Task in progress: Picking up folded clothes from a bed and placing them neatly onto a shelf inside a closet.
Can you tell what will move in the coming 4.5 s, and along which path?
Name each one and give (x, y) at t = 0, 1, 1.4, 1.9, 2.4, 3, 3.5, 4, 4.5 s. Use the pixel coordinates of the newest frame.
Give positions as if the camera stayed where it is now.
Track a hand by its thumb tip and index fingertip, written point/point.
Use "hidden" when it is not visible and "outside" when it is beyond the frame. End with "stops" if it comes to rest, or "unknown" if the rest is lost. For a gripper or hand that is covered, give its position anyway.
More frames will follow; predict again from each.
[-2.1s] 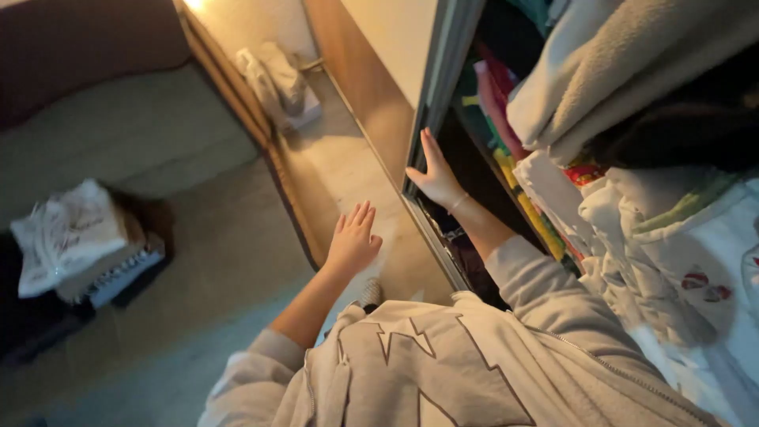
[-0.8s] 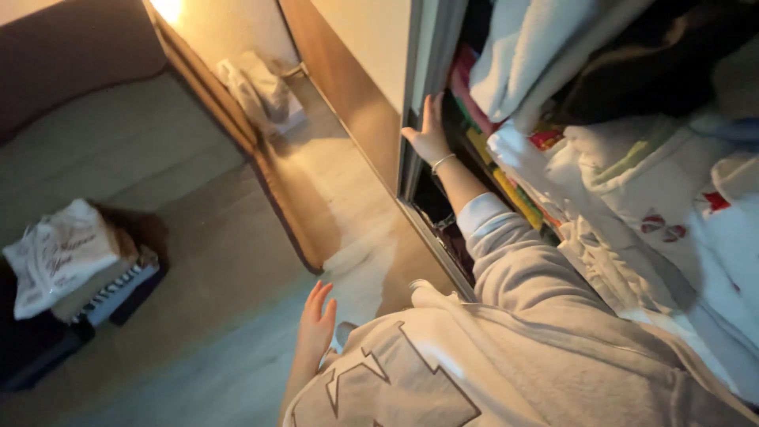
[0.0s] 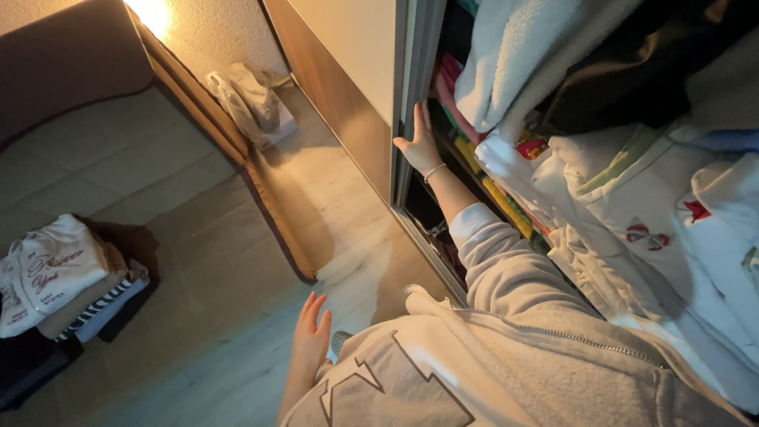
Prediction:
left hand: (326, 312)/(326, 296) (311, 330)/(306, 316) (250, 392)/(244, 378) outside outside outside outside outside outside
right hand: (397, 135)/(418, 102) (333, 265)/(317, 242) (311, 332)/(286, 335) outside outside outside outside outside outside

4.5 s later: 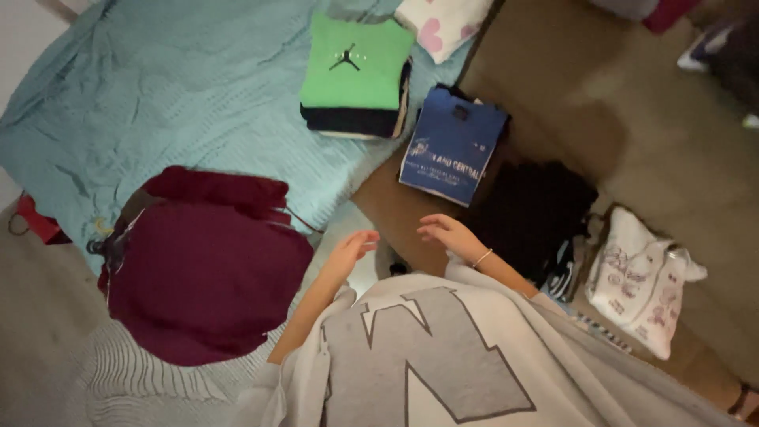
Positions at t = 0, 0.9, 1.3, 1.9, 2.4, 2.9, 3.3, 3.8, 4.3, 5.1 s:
folded green Jordan hoodie: (353, 64) (353, 64) (357, 71) (357, 71) (377, 100) (390, 125) (412, 150) (425, 178) (452, 300) outside
left hand: (364, 232)/(377, 234) (300, 104)/(308, 114) (302, 73)/(295, 101) (311, 46)/(301, 79) (342, 73)/(330, 86) (356, 106)/(350, 104) (377, 122)/(375, 114) (397, 129)/(398, 133) (455, 245)/(452, 243) outside
right hand: (429, 228)/(421, 221) (371, 101)/(389, 100) (372, 77)/(402, 92) (371, 66)/(387, 77) (390, 88)/(407, 93) (415, 117)/(430, 117) (436, 160)/(457, 161) (454, 198)/(464, 206) (462, 358)/(468, 359) outside

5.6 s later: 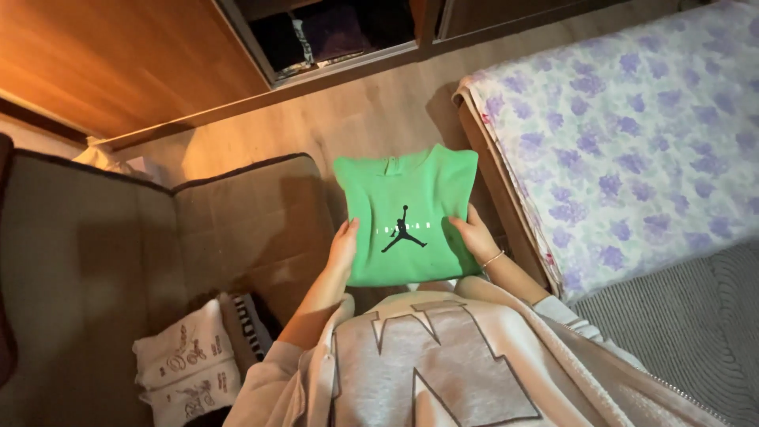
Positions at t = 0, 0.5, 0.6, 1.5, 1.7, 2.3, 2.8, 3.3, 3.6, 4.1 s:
folded green Jordan hoodie: (407, 218) (402, 132) (406, 114) (389, 0) outside outside outside outside outside outside
left hand: (357, 218)/(354, 219) (361, 143)/(357, 143) (365, 129)/(363, 128) outside/(345, 4) outside outside outside outside (366, 6)/outside outside
right hand: (448, 218)/(455, 200) (450, 99)/(452, 113) (453, 79)/(454, 88) outside outside outside outside outside (389, 1)/outside outside

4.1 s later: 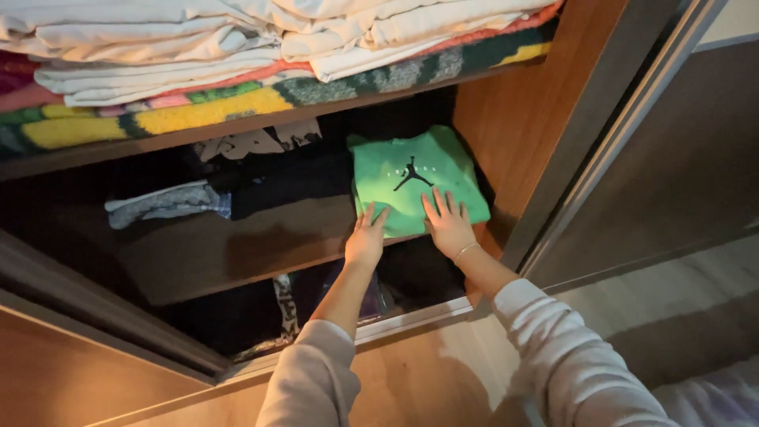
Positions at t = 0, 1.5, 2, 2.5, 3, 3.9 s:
folded green Jordan hoodie: (415, 181) (403, 173) stops
left hand: (383, 232)/(387, 208) (396, 245)/(388, 223) (393, 239)/(385, 221) (375, 231)/(374, 219) (377, 236)/(370, 221) (383, 242)/(376, 225)
right hand: (425, 222)/(422, 195) (419, 231)/(425, 210) (416, 232)/(422, 211) (440, 207)/(436, 179) (442, 203)/(437, 192) (431, 228)/(438, 196)

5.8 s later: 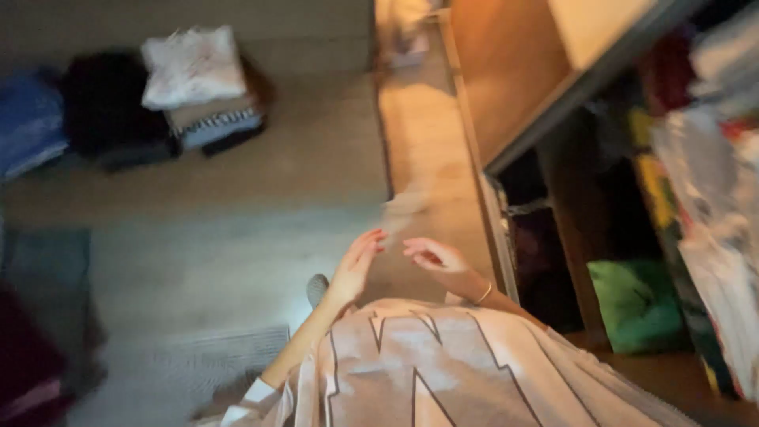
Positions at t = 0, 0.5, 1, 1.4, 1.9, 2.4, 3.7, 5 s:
left hand: (373, 244)/(384, 237) (204, 309)/(221, 291) (35, 368)/(55, 344) outside/(5, 324) outside outside outside outside
right hand: (416, 256)/(406, 242) (263, 290)/(243, 284) (105, 327)/(84, 326) (39, 293)/(21, 295) outside outside outside outside

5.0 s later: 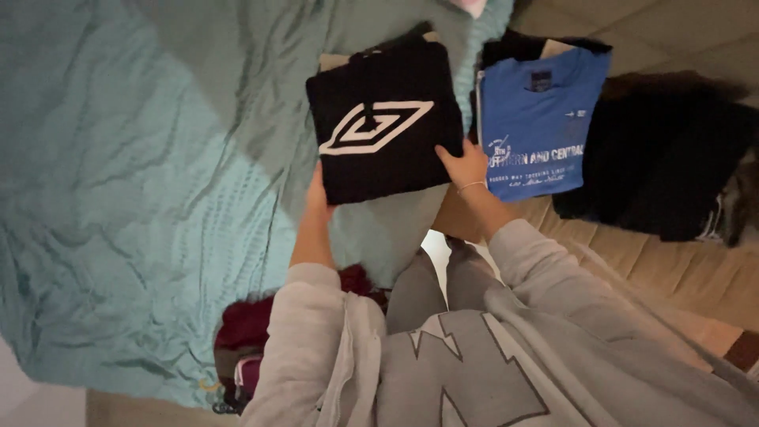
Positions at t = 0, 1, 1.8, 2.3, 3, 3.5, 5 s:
folded black hoodie with white diamond logo: (384, 122) (384, 140) (376, 153) (377, 168) (448, 193) (596, 270) outside
left hand: (318, 158)/(334, 166) (338, 160)/(328, 157) (343, 175)/(326, 178) (355, 175)/(334, 176) (401, 214)/(374, 192) (626, 295)/(589, 246) outside
right hand: (434, 145)/(453, 143) (420, 124)/(450, 113) (420, 147)/(431, 124) (410, 149)/(428, 141) (533, 205)/(528, 190) (674, 324)/(663, 308) outside

